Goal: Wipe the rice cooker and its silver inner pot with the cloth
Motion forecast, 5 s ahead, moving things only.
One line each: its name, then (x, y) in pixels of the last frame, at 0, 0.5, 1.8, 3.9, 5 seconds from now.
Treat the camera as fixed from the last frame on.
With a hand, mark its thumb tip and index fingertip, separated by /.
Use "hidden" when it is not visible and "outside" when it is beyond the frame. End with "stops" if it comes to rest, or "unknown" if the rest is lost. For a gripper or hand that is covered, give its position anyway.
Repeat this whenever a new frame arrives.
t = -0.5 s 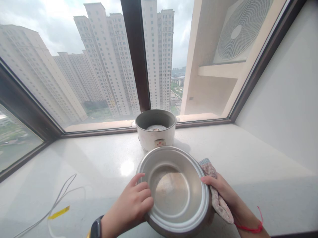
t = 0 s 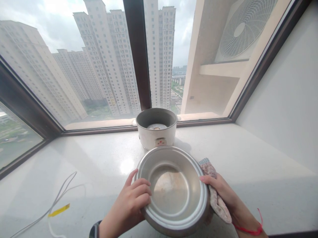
silver inner pot: (172, 190) (171, 188) hidden (206, 132) (206, 132)
white rice cooker body: (157, 128) (157, 128) (157, 128) (157, 129) (158, 143)
pink patterned cloth: (214, 189) (215, 192) hidden (172, 146) (151, 133)
left hand: (151, 197)/(149, 206) (136, 195)/(128, 166) (175, 161)/(170, 150) unknown

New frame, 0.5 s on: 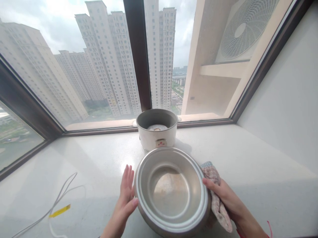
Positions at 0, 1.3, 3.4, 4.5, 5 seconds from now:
silver inner pot: (171, 190) hidden (207, 134) stops
white rice cooker body: (157, 129) (157, 129) (157, 130) (159, 144) (157, 148)
pink patterned cloth: (217, 194) hidden (173, 147) (152, 134) (149, 169)
left hand: (136, 197)/(128, 167) (176, 162)/(170, 151) unknown

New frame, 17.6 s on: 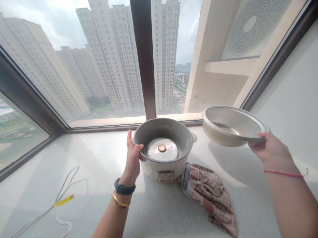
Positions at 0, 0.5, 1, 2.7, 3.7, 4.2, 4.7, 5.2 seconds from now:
silver inner pot: hidden hidden (167, 125) (163, 139) (216, 118) (221, 114) stops
white rice cooker body: (163, 150) (164, 158) (164, 158) (164, 158) (213, 133) (218, 129) stops
left hand: (143, 144)/(129, 132) (127, 110)/(125, 103) (138, 114)/(136, 107) (130, 145)/(137, 138) (182, 121)/(191, 119) (193, 116)/(197, 116) (181, 141)/(183, 143) (198, 198)/(195, 201)

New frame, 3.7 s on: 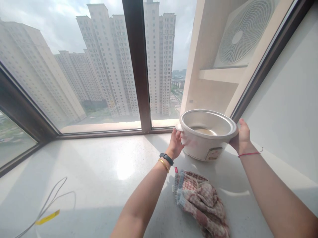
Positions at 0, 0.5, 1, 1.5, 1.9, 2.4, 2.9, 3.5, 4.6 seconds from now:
silver inner pot: (208, 126) (213, 121) stops
white rice cooker body: (206, 140) (211, 135) stops
pink patterned cloth: (201, 201) (201, 201) (201, 201) (198, 203) (167, 176) (151, 143) (152, 151) (155, 165) (237, 190)
left hand: (175, 127)/(185, 126) (187, 122)/(191, 122) (174, 149)/(177, 150) (191, 210)/(188, 214) (156, 164)/(160, 161) (138, 116)/(138, 115) (138, 163)/(141, 163) (140, 155)/(141, 158) (110, 211)/(115, 199)

